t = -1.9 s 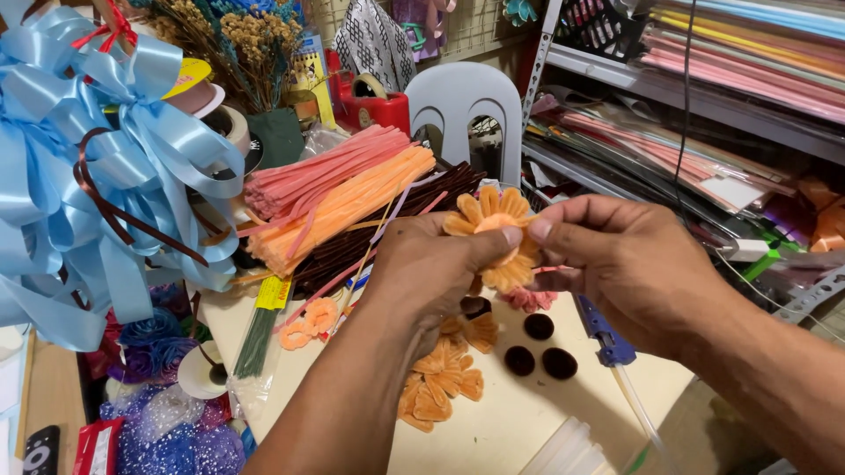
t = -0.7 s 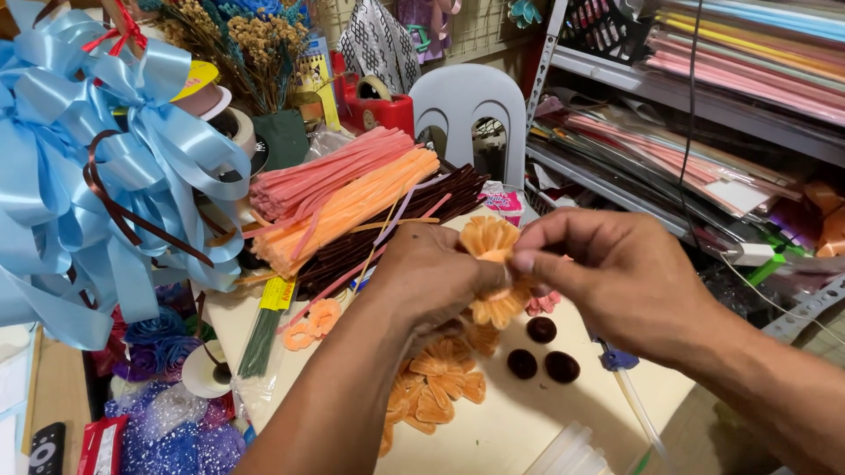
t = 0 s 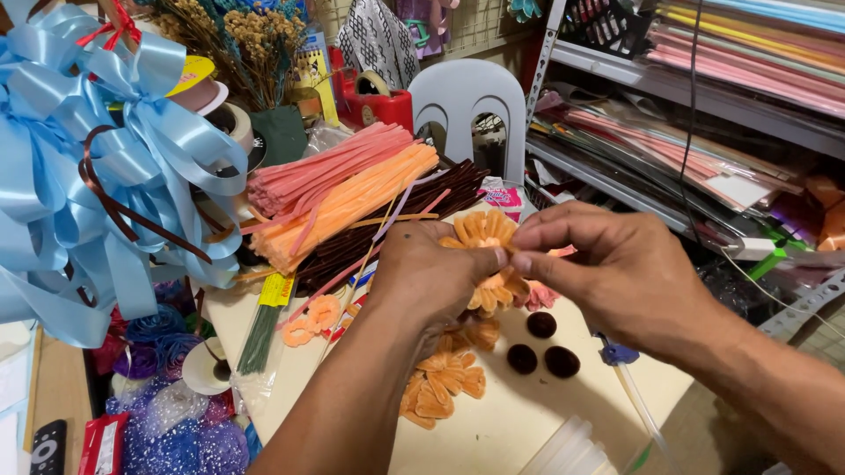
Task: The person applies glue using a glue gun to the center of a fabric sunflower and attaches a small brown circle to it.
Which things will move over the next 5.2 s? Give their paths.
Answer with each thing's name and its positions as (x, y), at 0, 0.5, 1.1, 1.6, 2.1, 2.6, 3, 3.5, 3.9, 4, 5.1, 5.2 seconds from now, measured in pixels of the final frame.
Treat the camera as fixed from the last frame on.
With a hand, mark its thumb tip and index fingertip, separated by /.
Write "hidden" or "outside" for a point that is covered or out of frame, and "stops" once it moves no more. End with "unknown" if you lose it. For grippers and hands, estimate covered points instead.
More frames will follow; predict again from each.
orange fabric sunflower: (491, 260) (497, 261) (495, 243) (498, 238) (502, 256) (505, 278) (498, 246) (505, 258) (501, 266) (504, 276) (498, 280) (496, 266)
left hand: (510, 253)/(499, 246) (514, 258)/(501, 249) (503, 237)/(481, 236) (512, 230)/(502, 230) (518, 254)/(519, 242) (509, 281)/(490, 254) (519, 245)/(505, 245) (534, 255)/(524, 252) (526, 267)/(511, 270) (521, 281)/(515, 280) (508, 268)/(490, 272) (515, 261)/(495, 255)
right hand: (514, 258)/(506, 247) (520, 252)/(518, 254) (515, 249)/(504, 236) (513, 247)/(502, 225) (516, 263)/(500, 235) (516, 275)/(496, 259) (532, 246)/(519, 219) (521, 260)/(500, 223) (516, 272)/(504, 256) (513, 274)/(492, 229) (512, 269)/(503, 260) (516, 253)/(512, 248)

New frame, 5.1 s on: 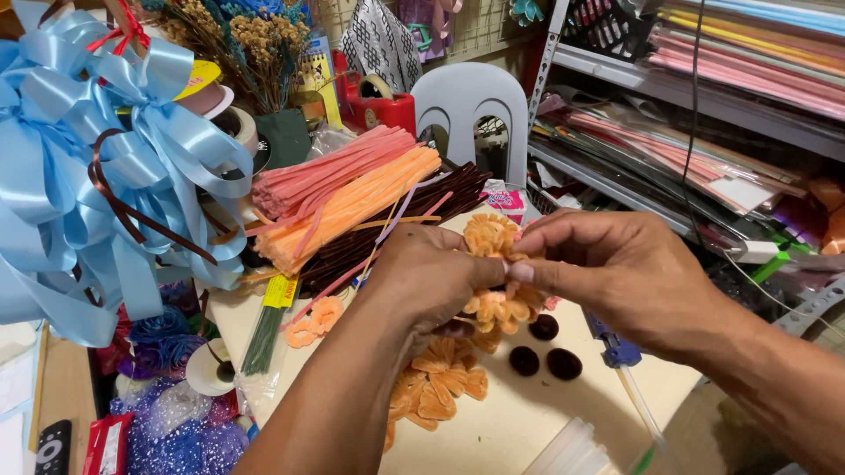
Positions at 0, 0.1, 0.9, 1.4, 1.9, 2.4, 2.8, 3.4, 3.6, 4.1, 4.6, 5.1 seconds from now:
orange fabric sunflower: (502, 282) (499, 268) (499, 282) (498, 271) (503, 279) (506, 293) (496, 261) (498, 270) (504, 281) (501, 272) (511, 256) (506, 262)
left hand: (511, 270)/(494, 274) (519, 263)/(498, 256) (518, 281)/(500, 265) (515, 264)/(503, 264) (515, 275)/(501, 278) (515, 293)/(495, 298) (515, 258)/(500, 259) (519, 259)/(494, 276) (527, 273)/(509, 286) (518, 266)/(500, 274) (451, 182)/(470, 248) (504, 247)/(492, 266)
right hand: (516, 271)/(507, 262) (520, 255)/(516, 250) (523, 265)/(520, 263) (529, 266)/(515, 247) (521, 277)/(501, 246) (514, 290)/(497, 265) (528, 259)/(536, 251) (524, 279)/(517, 244) (517, 282)/(492, 232) (519, 271)/(498, 235) (531, 251)/(538, 251) (521, 256)/(521, 259)

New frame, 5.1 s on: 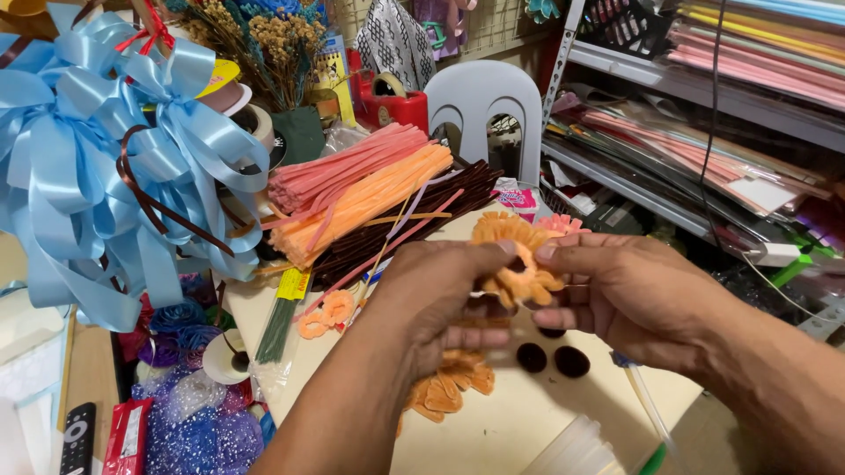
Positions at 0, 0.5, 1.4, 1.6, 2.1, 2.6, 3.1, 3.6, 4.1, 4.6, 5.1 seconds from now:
orange fabric sunflower: (518, 263) (508, 283) (492, 229) (486, 217) (498, 218) (495, 220) (500, 205) (489, 210) (471, 196) (490, 202) (492, 213)
left hand: (516, 248)/(504, 266) (517, 264)/(478, 273) (495, 225)/(498, 239) (490, 210)/(502, 228) (509, 217)/(527, 221) (503, 210)/(509, 222) (502, 192)/(506, 203) (485, 200)/(502, 212) (474, 175)/(480, 194) (489, 183)/(498, 203) (503, 196)/(514, 221)
right hand: (533, 257)/(533, 259) (512, 266)/(492, 245) (536, 223)/(530, 246) (534, 234)/(521, 259) (547, 222)/(538, 247) (546, 228)/(563, 255) (558, 203)/(565, 232) (526, 224)/(518, 211) (554, 202)/(589, 281) (526, 219)/(520, 238) (538, 223)/(530, 255)

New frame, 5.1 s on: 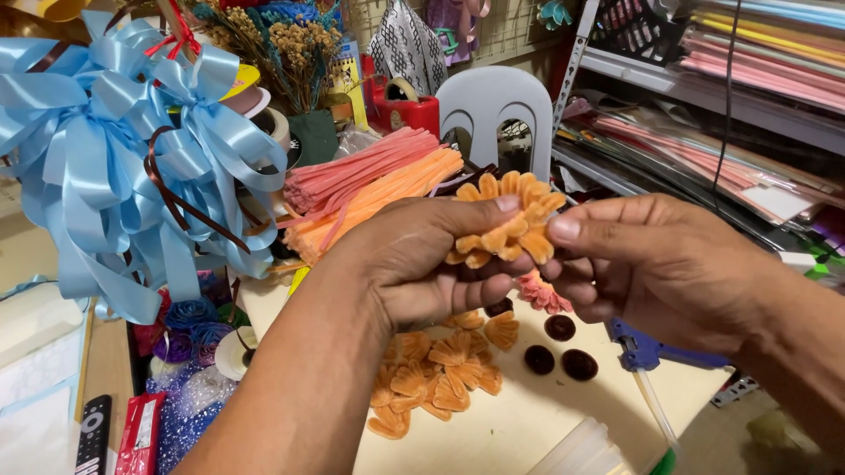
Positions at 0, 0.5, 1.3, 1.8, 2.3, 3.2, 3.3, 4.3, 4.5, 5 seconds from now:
orange fabric sunflower: (507, 219) (501, 225) (508, 231) (512, 222) (515, 206) (509, 224) (507, 228) (499, 219) (499, 217) (481, 211)
left hand: (519, 203)/(529, 228) (522, 213)/(517, 233) (528, 218)/(524, 237) (512, 212)/(521, 219) (527, 196)/(527, 210) (522, 213)/(528, 223) (525, 223)/(526, 232) (505, 207)/(516, 213) (501, 208)/(509, 213) (500, 207)/(503, 217)
right hand: (554, 230)/(545, 262) (541, 256)/(555, 271) (563, 239)/(564, 263) (558, 240)/(554, 259) (562, 241)/(541, 256) (568, 243)/(563, 270) (570, 224)/(563, 258) (551, 214)/(542, 207) (543, 207)/(537, 225) (558, 215)/(553, 259)

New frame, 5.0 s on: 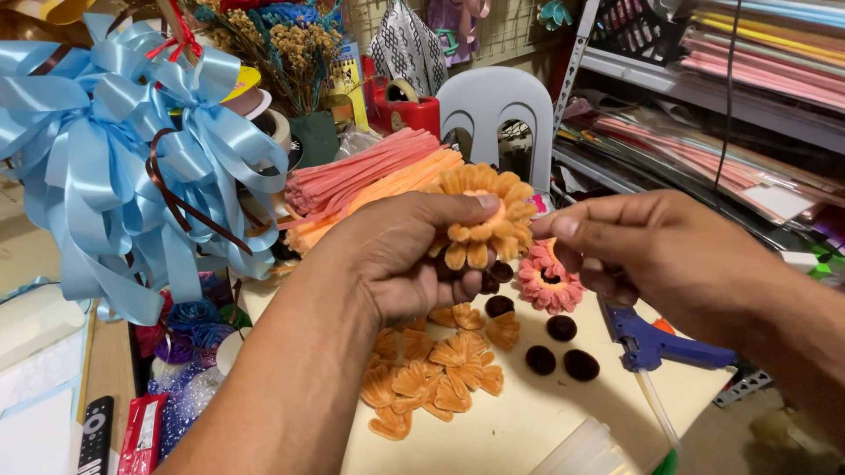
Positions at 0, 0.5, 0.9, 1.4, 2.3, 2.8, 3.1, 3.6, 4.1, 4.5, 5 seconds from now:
orange fabric sunflower: (482, 212) (495, 226) (493, 228) (499, 209) (507, 228) (510, 236) (505, 243) (513, 232) (508, 210) (502, 224) (521, 232)
left hand: (501, 209)/(503, 218) (516, 224)/(512, 234) (502, 225)/(513, 223) (510, 208)/(510, 214) (515, 226)/(519, 228) (521, 237)/(505, 235) (513, 241)/(509, 252) (513, 226)/(526, 237) (517, 214)/(520, 225) (515, 221)/(514, 231) (527, 226)/(530, 235)
right hand: (558, 216)/(553, 260) (541, 249)/(549, 268) (543, 256)/(543, 288) (542, 248)/(528, 265) (551, 265)/(534, 277) (559, 258)/(573, 272) (543, 280)/(546, 291) (555, 262)/(548, 275) (548, 255)/(535, 260) (550, 261)/(563, 283) (569, 261)/(579, 292)

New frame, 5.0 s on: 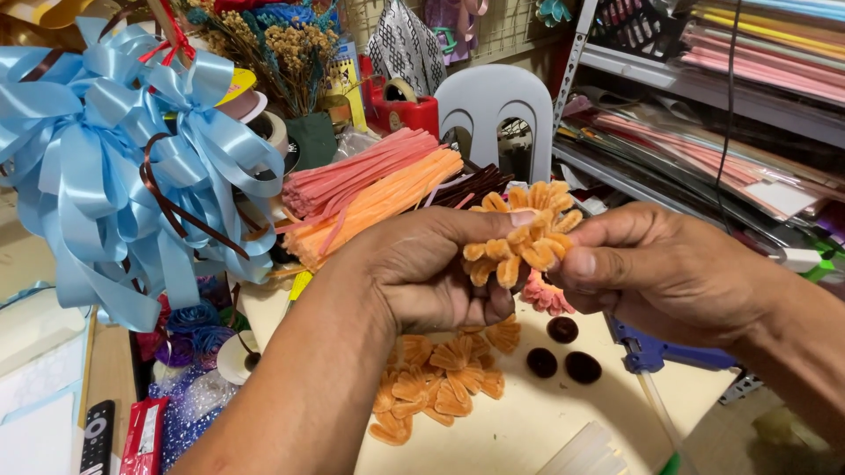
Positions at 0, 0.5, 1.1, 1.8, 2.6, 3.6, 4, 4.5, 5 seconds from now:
orange fabric sunflower: (520, 232) (512, 222) (520, 231) (511, 228) (515, 237) (503, 232) (502, 218) (503, 209) (519, 209)
left hand: (526, 226)/(529, 234) (526, 222)/(512, 222) (525, 224)/(531, 230) (520, 220)/(522, 225) (525, 224)/(519, 223) (494, 226)/(505, 224) (505, 202)/(490, 211) (505, 190)/(500, 203) (515, 196)/(523, 204)
right hand: (569, 261)/(579, 292) (559, 266)/(583, 276) (569, 255)/(557, 258) (558, 244)/(574, 267) (572, 225)/(585, 247) (533, 250)/(516, 189) (536, 237)/(547, 255) (536, 236)/(530, 239) (558, 227)/(537, 226)

